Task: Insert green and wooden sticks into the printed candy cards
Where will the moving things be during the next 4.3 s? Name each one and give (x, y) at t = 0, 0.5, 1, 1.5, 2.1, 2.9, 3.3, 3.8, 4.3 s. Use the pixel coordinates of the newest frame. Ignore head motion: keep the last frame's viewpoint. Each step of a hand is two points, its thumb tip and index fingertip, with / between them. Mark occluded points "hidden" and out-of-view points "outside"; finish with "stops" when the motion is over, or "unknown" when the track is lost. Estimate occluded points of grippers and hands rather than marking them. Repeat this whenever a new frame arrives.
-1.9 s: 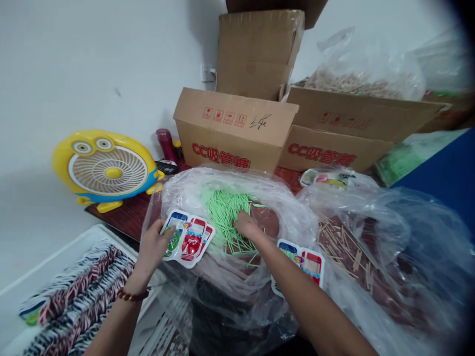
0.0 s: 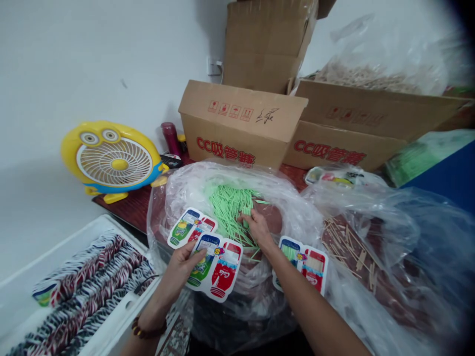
printed candy card: (214, 266) (213, 266) (231, 276) (242, 278) (255, 289) (267, 289) (261, 268) (252, 247) (247, 239)
bunch of green sticks: (247, 213) (248, 211) (256, 216) (255, 231) (287, 230) (286, 239) (265, 225) (246, 215) (236, 226)
left hand: (209, 250)/(212, 244) (208, 249)/(211, 244) (227, 249)/(227, 247) (243, 249)/(240, 252) (252, 258)/(248, 268) (258, 256)/(256, 265) (250, 243)/(249, 244) (242, 227)/(240, 229) (234, 224)/(234, 228)
right hand: (245, 215)/(242, 220) (246, 211)/(244, 214) (256, 211)/(256, 208) (252, 236)/(251, 237) (286, 223)/(282, 222) (285, 232)/(280, 232) (271, 221)/(260, 220) (254, 205)/(248, 204) (244, 207)/(235, 205)

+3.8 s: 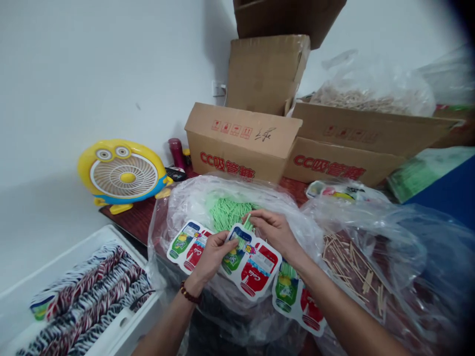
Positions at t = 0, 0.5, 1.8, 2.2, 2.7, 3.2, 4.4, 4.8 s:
printed candy card: (249, 262) (245, 253) (242, 252) (242, 250) (245, 253) (248, 255) (301, 272) (334, 288)
bunch of green sticks: (243, 229) (234, 240) (230, 237) (230, 235) (232, 241) (233, 242) hidden hidden
left hand: (240, 241)/(239, 244) (232, 238)/(232, 242) (228, 234)/(231, 232) (234, 241)/(236, 233) (239, 248)/(241, 240) (239, 247)/(241, 242) (309, 262)/(300, 253) (345, 280)/(333, 275)
right hand: (252, 219)/(246, 219) (241, 221)/(233, 219) (237, 215)/(239, 216) (238, 213)/(239, 215) (232, 223)/(234, 227) (241, 228)/(238, 231) (309, 254)/(310, 258) (342, 267)/(351, 276)

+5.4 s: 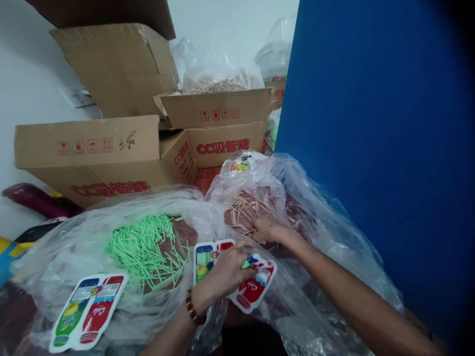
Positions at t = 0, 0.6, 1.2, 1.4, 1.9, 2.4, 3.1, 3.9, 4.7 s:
printed candy card: (250, 280) (242, 284) (244, 279) (239, 281) (234, 285) (232, 288) (240, 284) (240, 275) (235, 262)
bunch of wooden sticks: hidden hidden hidden (260, 222) (259, 228) (263, 225) (272, 226) (252, 239) (242, 250)
left hand: (258, 273)/(260, 270) (246, 273)/(245, 277) (247, 269)/(248, 270) (244, 268)/(242, 272) (237, 276)/(237, 277) (234, 278)/(234, 276) (243, 274)/(240, 277) (245, 268)/(244, 265) (236, 255)/(233, 252)

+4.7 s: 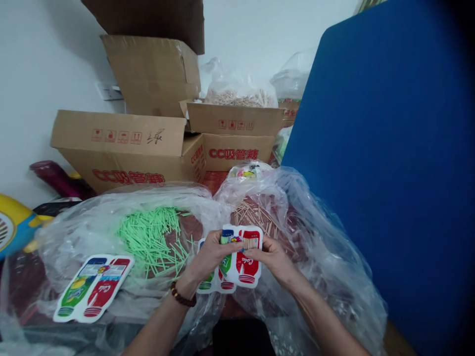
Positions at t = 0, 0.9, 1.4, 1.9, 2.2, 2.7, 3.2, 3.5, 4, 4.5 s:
printed candy card: (240, 255) (225, 256) (222, 258) (224, 256) (211, 266) (216, 267) stops
printed candy card: (94, 288) (94, 288) (94, 288) (94, 288) (94, 288) (94, 288) (94, 288) (94, 288) (94, 288) (104, 288)
bunch of wooden sticks: (251, 242) (239, 245) (235, 245) (237, 246) (222, 256) hidden hidden hidden hidden hidden
left hand: (246, 246)/(242, 244) (233, 248)/(232, 246) (229, 250)/(228, 248) (224, 245)/(221, 246) (204, 256)/(201, 247) (187, 265)/(184, 246) (105, 289)/(108, 286) (138, 275)/(145, 272) (128, 275)/(137, 266) (84, 282)/(76, 277)
right hand: (248, 252)/(245, 237) (237, 260)/(234, 248) (235, 259)/(232, 249) (235, 260)/(230, 251) (224, 269)/(223, 267) (216, 260)/(214, 259) unknown

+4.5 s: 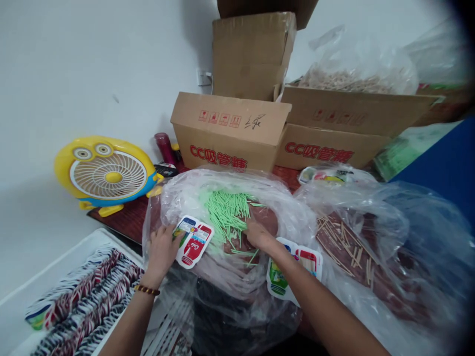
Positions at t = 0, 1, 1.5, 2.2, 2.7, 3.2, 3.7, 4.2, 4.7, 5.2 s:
printed candy card: (191, 241) (189, 240) (184, 236) (177, 231) (207, 262) (243, 282) (253, 291) (261, 295) (254, 284) (259, 261)
bunch of green sticks: hidden (245, 217) (249, 216) (247, 221) (253, 221) (251, 242) (283, 234) (273, 247) (248, 253) (248, 251)
left hand: (182, 231)/(176, 225) (178, 225)/(176, 228) (171, 224)/(171, 221) (165, 225)/(164, 221) (199, 241)/(197, 241) (239, 253)/(233, 264) (244, 259)/(243, 271) (250, 261)/(250, 270) (246, 254)/(247, 257) (257, 259)/(256, 250)
right hand: (246, 232)/(244, 229) (242, 223)/(239, 219) (245, 220)/(243, 218) (244, 220)/(241, 217) (250, 216)/(250, 213) (251, 246)/(253, 251) (279, 225)/(275, 225) (271, 239)/(268, 239) (256, 259)/(246, 236) (268, 251)/(266, 254)

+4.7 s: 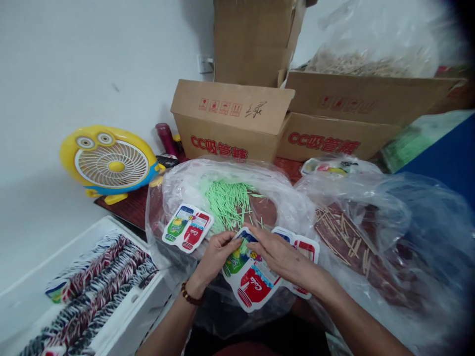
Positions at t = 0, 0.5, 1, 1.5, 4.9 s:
printed candy card: (250, 269) (255, 248) (270, 253) (283, 266) (311, 270)
bunch of green sticks: (244, 239) (245, 238) (259, 241) (272, 247) hidden
left hand: (242, 240)/(244, 244) (252, 245)/(253, 237) (264, 248)/(264, 246) (291, 253)/(281, 243) (320, 262)/(313, 262)
right hand: (251, 245)/(243, 224) (263, 238)/(262, 241) (276, 240)/(278, 245) (291, 248)/(289, 250) (346, 236)/(334, 236)

